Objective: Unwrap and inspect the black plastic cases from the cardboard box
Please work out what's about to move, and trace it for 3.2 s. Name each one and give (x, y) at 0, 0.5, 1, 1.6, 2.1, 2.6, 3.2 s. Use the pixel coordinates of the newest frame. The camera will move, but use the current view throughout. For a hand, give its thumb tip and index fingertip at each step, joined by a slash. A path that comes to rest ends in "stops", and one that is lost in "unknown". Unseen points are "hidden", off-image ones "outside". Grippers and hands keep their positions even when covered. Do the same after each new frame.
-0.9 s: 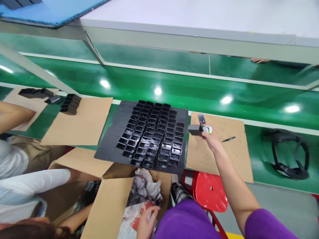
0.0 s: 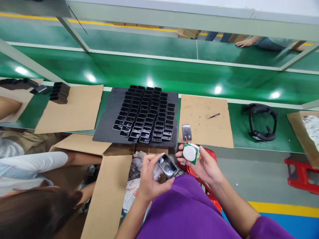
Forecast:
clear plastic wrapping bag: (157, 172) (160, 177) (160, 178) (161, 173) (160, 206) outside outside
black plastic case: (167, 166) (171, 171) (171, 173) (168, 167) (165, 200) outside outside
green circuit board with white pad and wired black cover: (190, 153) (186, 158) (182, 168) (174, 159) (169, 188) outside outside
left hand: (169, 173)/(163, 155) (166, 183)/(169, 157) (168, 182)/(172, 158) (168, 176)/(169, 153) (174, 210)/(165, 185) outside outside
right hand: (197, 146)/(184, 146) (199, 164)/(180, 143) (187, 188)/(181, 149) (174, 169)/(170, 148) (168, 197)/(164, 180) outside outside

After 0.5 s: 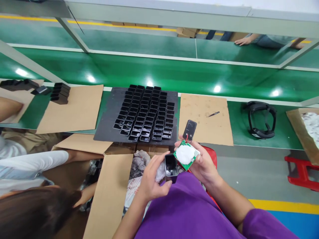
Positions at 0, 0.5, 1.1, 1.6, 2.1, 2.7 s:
clear plastic wrapping bag: (160, 173) (160, 174) (161, 170) (161, 202) outside outside
black plastic case: (171, 167) (171, 170) (168, 164) (165, 196) outside outside
green circuit board with white pad and wired black cover: (185, 154) (181, 163) (173, 156) (169, 185) outside outside
left hand: (167, 180)/(169, 154) (168, 178)/(171, 154) (169, 173)/(169, 150) (174, 206)/(166, 182) outside outside
right hand: (197, 159)/(179, 140) (186, 182)/(180, 146) (174, 166)/(170, 145) (169, 193)/(164, 177) outside outside

